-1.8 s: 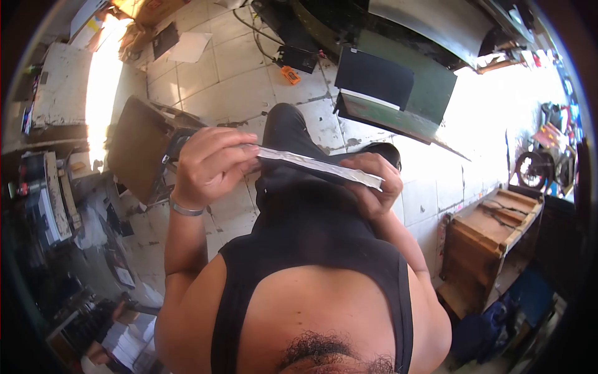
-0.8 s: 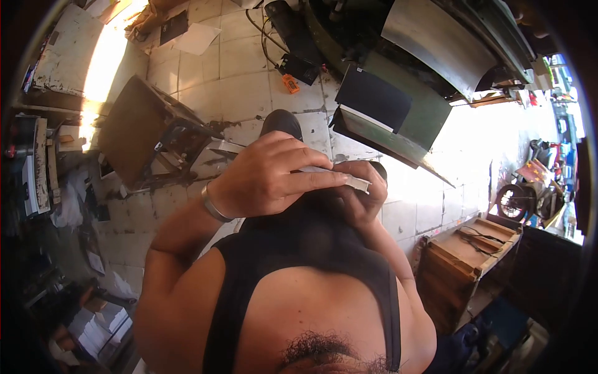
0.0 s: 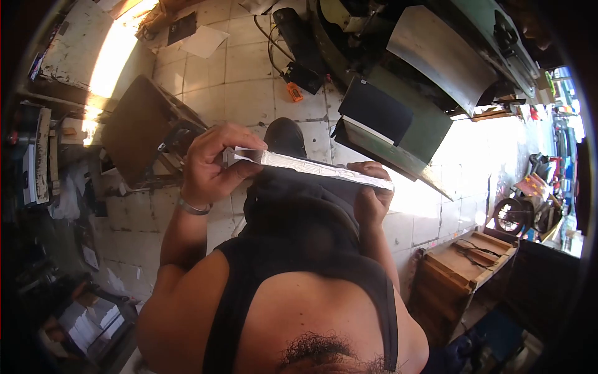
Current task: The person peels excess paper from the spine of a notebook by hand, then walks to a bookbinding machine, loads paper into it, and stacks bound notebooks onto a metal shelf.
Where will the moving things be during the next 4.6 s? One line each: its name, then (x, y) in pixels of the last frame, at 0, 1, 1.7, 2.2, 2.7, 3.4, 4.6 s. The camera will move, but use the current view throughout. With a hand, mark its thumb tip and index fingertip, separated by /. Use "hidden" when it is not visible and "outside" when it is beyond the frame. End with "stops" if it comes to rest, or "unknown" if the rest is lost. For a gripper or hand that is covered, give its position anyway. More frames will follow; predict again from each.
black-covered notebook: (308, 174) (309, 163) (292, 176) (295, 183) (302, 184) (299, 182) (310, 187)
left hand: (263, 170)/(255, 147) (285, 170)/(293, 158) (259, 183)/(263, 147) (282, 194)/(276, 161) (283, 186)/(282, 177) (278, 185)/(278, 177) (289, 195)/(279, 173)
right hand: (361, 188)/(362, 171) (337, 175)/(356, 149) (329, 193)/(331, 179) (333, 198)/(335, 183) (335, 198)/(337, 183) (327, 194)/(333, 181) (354, 202)/(352, 190)

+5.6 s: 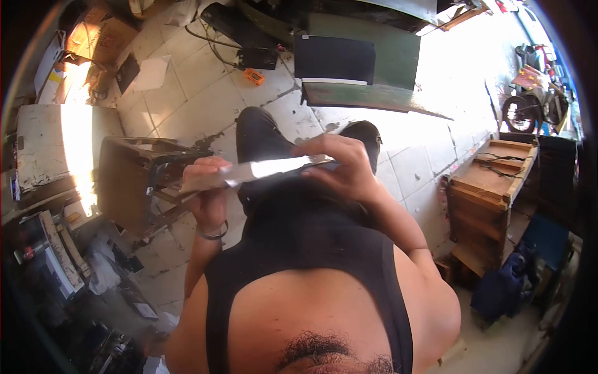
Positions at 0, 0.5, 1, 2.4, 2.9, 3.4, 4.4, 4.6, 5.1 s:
black-covered notebook: (262, 170) (257, 155) (254, 158) (259, 157) (258, 165) (265, 173) (262, 168) (261, 165) (259, 163)
left hand: (219, 187)/(212, 167) (234, 165)/(230, 155) (236, 162)/(239, 167) (242, 157)/(241, 158) (242, 170)/(219, 148) (257, 181)/(238, 165) (263, 187)/(256, 178) (257, 190)/(233, 178) (219, 181)/(189, 159)
right hand: (303, 175)/(297, 150) (299, 165)/(297, 149) (294, 170)/(294, 157) (296, 172)/(294, 156) (299, 174)/(295, 159) (304, 168)/(301, 164) (304, 159)/(304, 155) (323, 138)/(323, 136) (319, 156)/(319, 140)

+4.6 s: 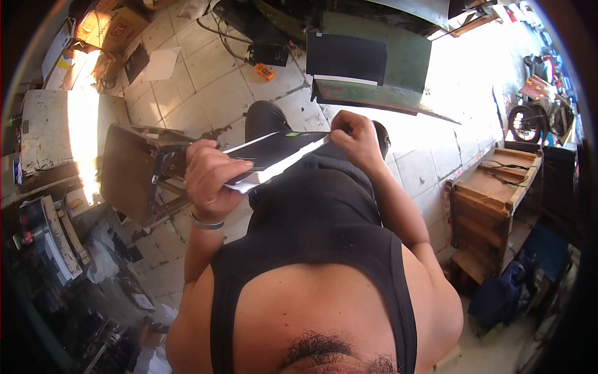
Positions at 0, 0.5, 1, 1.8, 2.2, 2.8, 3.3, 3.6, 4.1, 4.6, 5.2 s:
black-covered notebook: (273, 155) (271, 152) (302, 155) (297, 162) (301, 157) (307, 156) (303, 155) (296, 147) (287, 137) (304, 143) (303, 151)
left hand: (269, 179)/(245, 165) (231, 168)/(201, 144) (301, 170)/(297, 151) (297, 170)/(297, 151) (283, 167)/(283, 152) (281, 166)/(302, 155) (283, 163)/(280, 157) (275, 154)/(269, 133) (239, 141)/(236, 124) (246, 161)/(253, 140) (248, 149)/(239, 127)
right hand: (334, 134)/(334, 132) (331, 149)/(332, 133) (320, 160)/(325, 141) (313, 169)/(317, 150) (321, 166)/(322, 149) (319, 164)/(321, 145) (317, 161)/(319, 143) (317, 153)/(323, 129) (323, 142)/(322, 115) (321, 152)/(340, 127) (321, 158)/(350, 145)

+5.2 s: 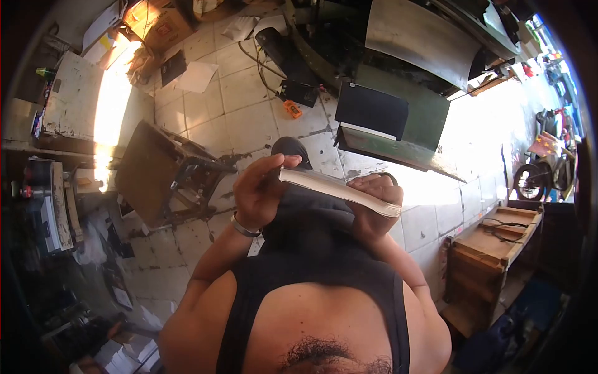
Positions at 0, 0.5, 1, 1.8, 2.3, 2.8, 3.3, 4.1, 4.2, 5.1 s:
black-covered notebook: (332, 190) (334, 192) (350, 162) (362, 172) (346, 161) (359, 158) (370, 169) (369, 170) (369, 170) (323, 138)
left hand: (285, 178)/(282, 158) (286, 181)/(286, 175) (297, 195)/(293, 155) (328, 185)/(346, 160) (313, 163)/(321, 145) (338, 199)/(347, 178) (358, 222)/(353, 200) (358, 220)/(353, 205) (358, 221)/(352, 206) (279, 149)/(276, 130)
right hand: (344, 198)/(371, 191) (347, 197)/(371, 189) (396, 163)/(401, 145) (374, 151)/(352, 150) (370, 158)/(354, 154) (365, 144)/(343, 144) (375, 135)/(361, 141) (375, 139)/(361, 149) (375, 140)/(361, 150) (359, 148)/(363, 137)

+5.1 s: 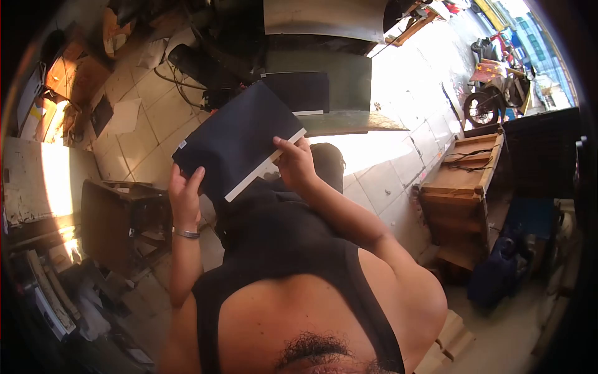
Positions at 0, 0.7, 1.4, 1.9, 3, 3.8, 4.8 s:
black-covered notebook: (239, 140) (308, 81) (307, 98) (297, 98) (290, 103) (290, 103) hidden
left hand: (202, 167)/(194, 150) (250, 112)/(246, 99) (262, 105)/(245, 100) (270, 107)/(259, 102) (120, 187)/(99, 188) (120, 196)/(102, 199) (106, 159)/(107, 162)
right hand: (278, 137)/(281, 124) (349, 79)/(353, 67) (333, 90)/(354, 71) (317, 103)/(329, 92) (283, 139)/(287, 126) (287, 141)/(282, 128) (91, 65)/(96, 61)

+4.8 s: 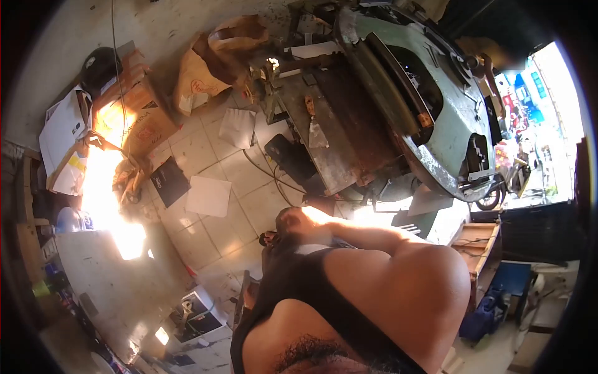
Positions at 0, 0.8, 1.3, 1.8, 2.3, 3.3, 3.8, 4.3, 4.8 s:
left hand: (261, 286)/(250, 282) (197, 216)/(191, 210) (181, 241)/(176, 239) (166, 229)/(165, 228) (154, 74)/(156, 68) outside stops
right hand: (288, 229)/(283, 217) (299, 89)/(300, 76) (312, 100)/(309, 90) (298, 90)/(319, 73) (312, 66)/(333, 78) (310, 70)/(324, 70) (310, 59)/(320, 66) (307, 55)/(318, 63) (331, 106)/(334, 109)

